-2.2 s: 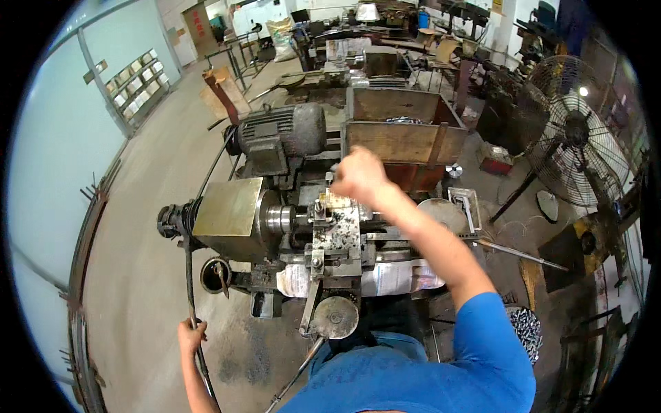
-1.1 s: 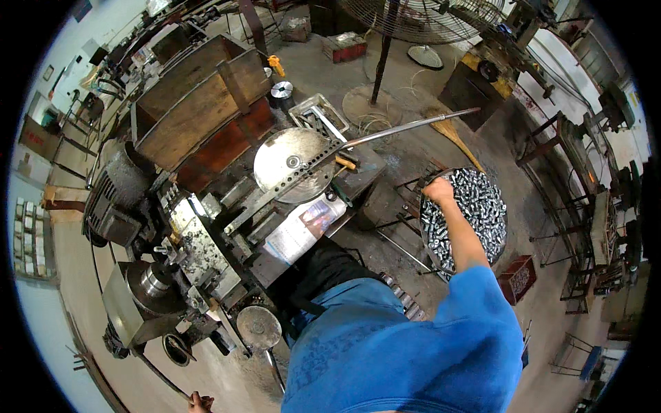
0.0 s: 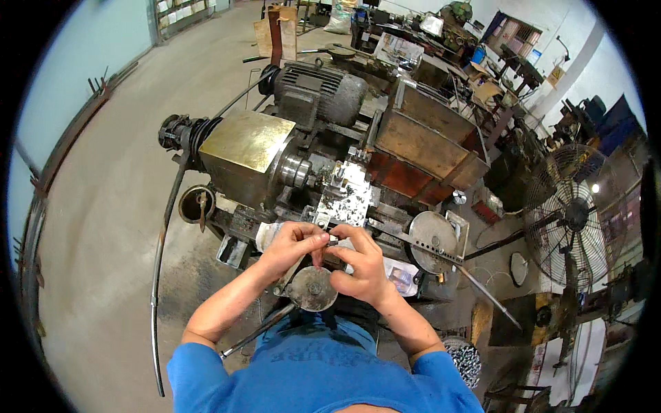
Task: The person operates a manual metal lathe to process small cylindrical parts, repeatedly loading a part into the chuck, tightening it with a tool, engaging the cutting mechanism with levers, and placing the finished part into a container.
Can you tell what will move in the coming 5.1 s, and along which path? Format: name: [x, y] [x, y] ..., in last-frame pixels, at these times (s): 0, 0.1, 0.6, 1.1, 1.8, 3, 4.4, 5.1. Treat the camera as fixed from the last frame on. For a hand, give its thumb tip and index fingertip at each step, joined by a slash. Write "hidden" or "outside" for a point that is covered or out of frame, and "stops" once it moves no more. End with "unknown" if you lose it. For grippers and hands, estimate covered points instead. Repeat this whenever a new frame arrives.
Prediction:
long curved metal collet lever: [158, 263] [158, 263] [158, 263] [165, 243] [129, 249] [129, 249] [129, 249] [151, 246]
long steel feed lever with large disc: [490, 296] [490, 296] [490, 296] [490, 296] [490, 296] [440, 346] [487, 297] [487, 297]
small cylindrical metal part: [332, 239] [330, 236] [316, 176] [312, 178] [307, 181] [307, 181] [307, 181] [295, 176]
left hand: [327, 236]/[328, 248] [324, 236]/[317, 248] [178, 234]/[172, 219] [166, 262]/[158, 262] [220, 256]/[216, 249] [257, 331]/[261, 327] [227, 254]/[219, 252] [163, 258]/[152, 265]
right hand: [337, 271]/[332, 250] [333, 268]/[328, 248] [318, 197]/[323, 189] [310, 186]/[315, 185] [404, 229]/[405, 218] [430, 351]/[440, 349] [441, 290]/[447, 277] [303, 198]/[304, 192]

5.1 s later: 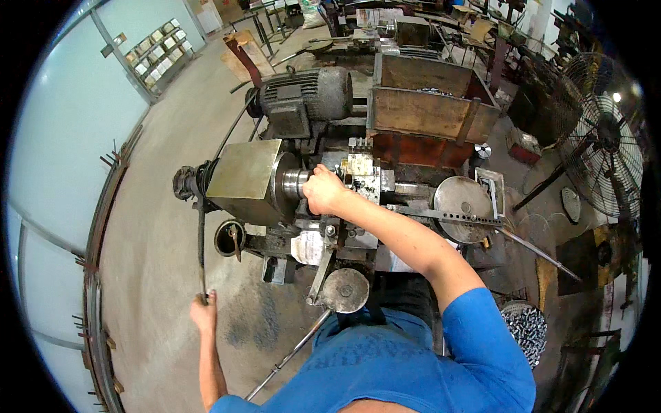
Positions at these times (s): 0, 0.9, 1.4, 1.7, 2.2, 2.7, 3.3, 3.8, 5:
long curved metal collet lever: [202, 284] [190, 236] [191, 236] [195, 244] [194, 239] [199, 220] [202, 259] [209, 284] [185, 293]
small cylindrical metal part: hidden hidden hidden hidden hidden hidden [457, 225] [318, 182] [322, 186]
left hand: [212, 292]/[205, 301] [215, 274]/[214, 277] [215, 271]/[215, 273] [212, 276]/[212, 278] [210, 277]/[210, 279] [211, 275]/[210, 277] [213, 278]/[211, 278] [219, 302]/[210, 302] [270, 269]/[266, 266]
right hand: [317, 205]/[318, 198] [455, 271]/[465, 251] [503, 308]/[508, 309] [503, 308]/[508, 310] [501, 307]/[507, 309] [502, 304]/[508, 305] [461, 255]/[457, 234] [326, 201]/[328, 193] [459, 225]/[461, 212]

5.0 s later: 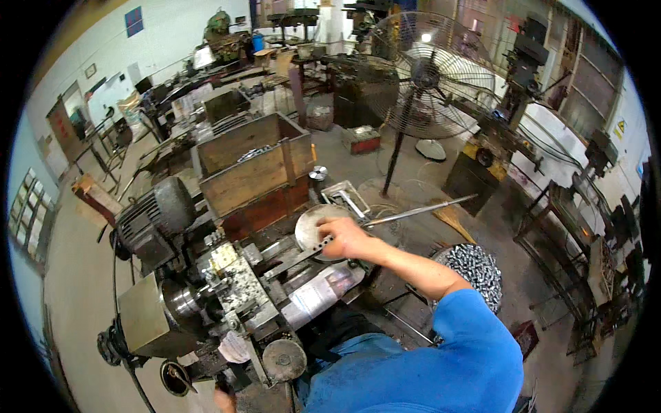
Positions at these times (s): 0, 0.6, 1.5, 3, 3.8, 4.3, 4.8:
long curved metal collet lever: [143, 394] [143, 394] [143, 394] [143, 394] [175, 411] [147, 398] [143, 388]
long steel feed lever with large disc: [421, 210] [424, 227] [425, 266] [421, 210] stops
steel cross-slide lever with small disc: [289, 400] [289, 400] outside outside stops
small cylindrical metal part: [206, 293] [206, 293] [206, 293] [199, 293] [222, 148] hidden hidden
left hand: [226, 386]/[222, 386] [257, 411]/[248, 404] [308, 412]/[304, 410] outside outside outside outside
right hand: [327, 249]/[322, 238] [426, 232]/[427, 227] [424, 271]/[429, 262] [216, 306]/[211, 299] [230, 193]/[218, 172] [411, 273]/[414, 263] [428, 271]/[433, 267]

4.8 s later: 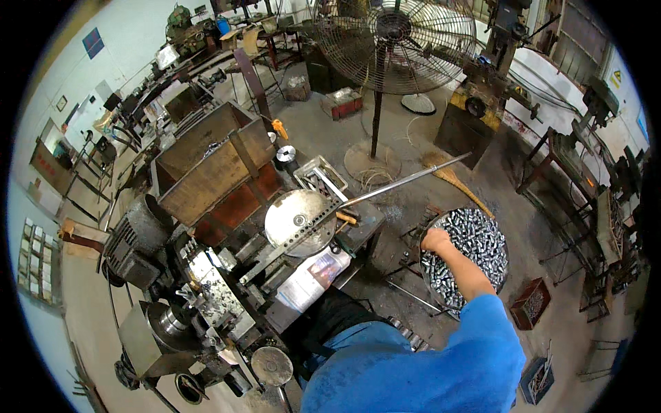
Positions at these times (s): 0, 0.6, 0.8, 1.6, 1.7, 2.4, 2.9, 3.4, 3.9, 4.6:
long curved metal collet lever: [163, 402] [154, 386] [161, 394] outside outside outside outside stops
long steel feed lever with large disc: [405, 180] [405, 180] [405, 180] [405, 180] [405, 180] [405, 180] [405, 180] [415, 218] [414, 258] [408, 178]
small cylindrical metal part: hidden [416, 235] [366, 208] [185, 306] stops
left hand: outside outside outside outside outside outside [237, 390]/[233, 386] [258, 412]/[252, 410] [270, 410]/[267, 408] [241, 379]/[239, 386]
right hand: [425, 243]/[430, 237] [419, 238]/[419, 236] [379, 233]/[363, 216] [199, 312]/[195, 304] [198, 314]/[195, 306] [196, 321]/[188, 314] [338, 212]/[332, 203] [417, 225]/[420, 217] [410, 268]/[416, 255] [376, 207]/[373, 184]

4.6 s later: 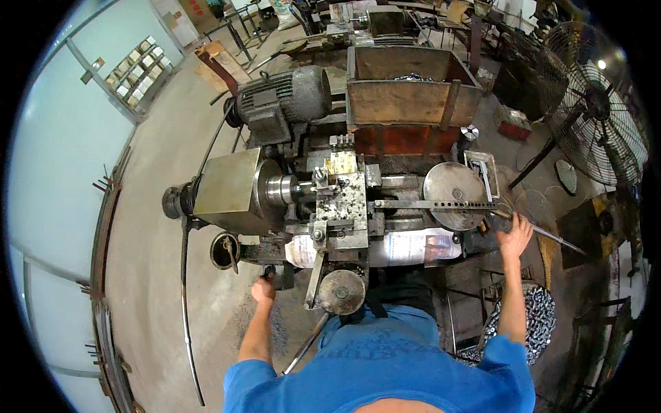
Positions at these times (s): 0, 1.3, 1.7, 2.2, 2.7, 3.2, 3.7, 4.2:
long curved metal collet lever: [185, 310] [204, 301] [197, 277] [199, 254] hidden hidden hidden [200, 308]
small cylindrical metal part: hidden hidden hidden hidden hidden [518, 278] [356, 247] [323, 268]
left hand: [276, 275]/[269, 279] [215, 306]/[212, 310] [208, 294]/[208, 295] [219, 278]/[218, 277] [229, 267]/[228, 265] [246, 259]/[242, 251] [338, 239]/[351, 236] [314, 280]/[312, 278]
right hand: [506, 232]/[518, 213] [313, 194]/[318, 186] [402, 152]/[406, 115] [508, 295]/[513, 294] [507, 290]/[510, 289] [505, 286]/[512, 281] [369, 291]/[370, 278] [347, 288]/[331, 275]

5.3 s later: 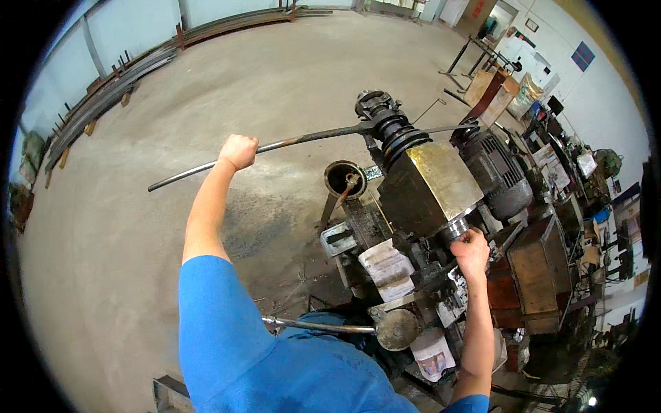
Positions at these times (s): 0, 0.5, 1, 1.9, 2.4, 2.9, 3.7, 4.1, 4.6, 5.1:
long curved metal collet lever: [258, 150] [262, 166] [262, 166] [262, 166] [262, 166] [262, 166] [301, 166] [312, 169] [346, 153] [342, 163]
lathe carriage with tool post: [454, 299] [454, 299] [454, 299] [451, 274] [437, 268] [461, 283] stops
small black switch handle: hidden [331, 234] [323, 221] [326, 226] [330, 227] [322, 226] hidden hidden hidden hidden
small cylindrical metal part: [463, 239] [466, 250] [466, 250] [466, 250] [466, 250] [466, 250] [463, 242] [567, 274] hidden hidden
left hand: [250, 152]/[250, 149] [330, 240]/[324, 230] [317, 225]/[320, 218] [301, 237]/[301, 229] [335, 236]/[322, 232] [322, 235]/[319, 225] [292, 179]/[286, 175] [305, 181]/[301, 182] [314, 192]/[310, 188] [322, 195]/[318, 192]
right hand: [459, 245]/[463, 243] [486, 324]/[491, 316] outside outside [463, 411]/[472, 411] [483, 344]/[498, 332] [453, 256]/[459, 253] [541, 283]/[553, 273] outside outside

